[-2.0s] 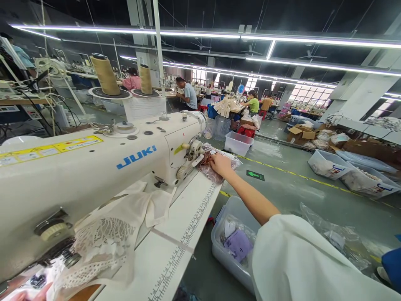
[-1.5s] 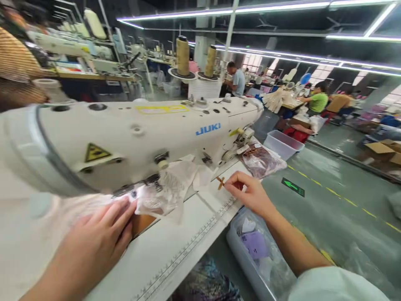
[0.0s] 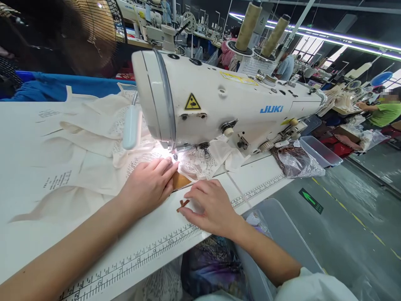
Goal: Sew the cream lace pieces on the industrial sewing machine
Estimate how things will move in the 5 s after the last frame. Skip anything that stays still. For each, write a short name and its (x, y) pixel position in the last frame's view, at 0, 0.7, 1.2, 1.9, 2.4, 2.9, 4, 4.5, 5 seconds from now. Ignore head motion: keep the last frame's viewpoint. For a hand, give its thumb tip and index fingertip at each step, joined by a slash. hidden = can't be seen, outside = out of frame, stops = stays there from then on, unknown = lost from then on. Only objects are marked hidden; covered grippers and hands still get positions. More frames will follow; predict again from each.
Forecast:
small brown ribbon bow: (183, 205) (177, 205) (173, 205) (177, 159) hidden hidden hidden hidden hidden
cream lace garment piece: (188, 163) (187, 162) (186, 162) (164, 154) (158, 155) stops
right hand: (182, 207)/(185, 202) (180, 211)/(183, 212) (180, 204)/(182, 210) (183, 161)/(185, 166) unknown

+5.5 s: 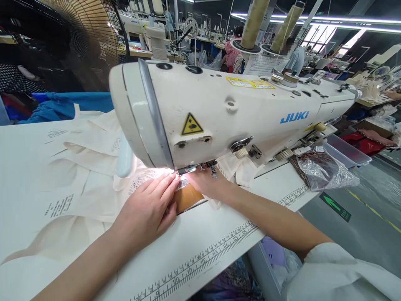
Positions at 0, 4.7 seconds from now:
left hand: (173, 201)/(180, 180) (168, 188)/(174, 177)
right hand: (199, 172)/(190, 170) (191, 171)/(190, 173)

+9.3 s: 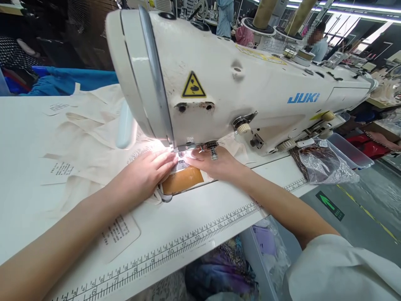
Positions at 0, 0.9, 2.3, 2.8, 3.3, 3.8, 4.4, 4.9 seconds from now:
small brown ribbon bow: hidden hidden hidden hidden (282, 172) (171, 164) (179, 158) hidden
cream lace garment piece: (157, 149) (159, 151) hidden hidden (210, 160) (161, 150) (157, 152) (155, 155)

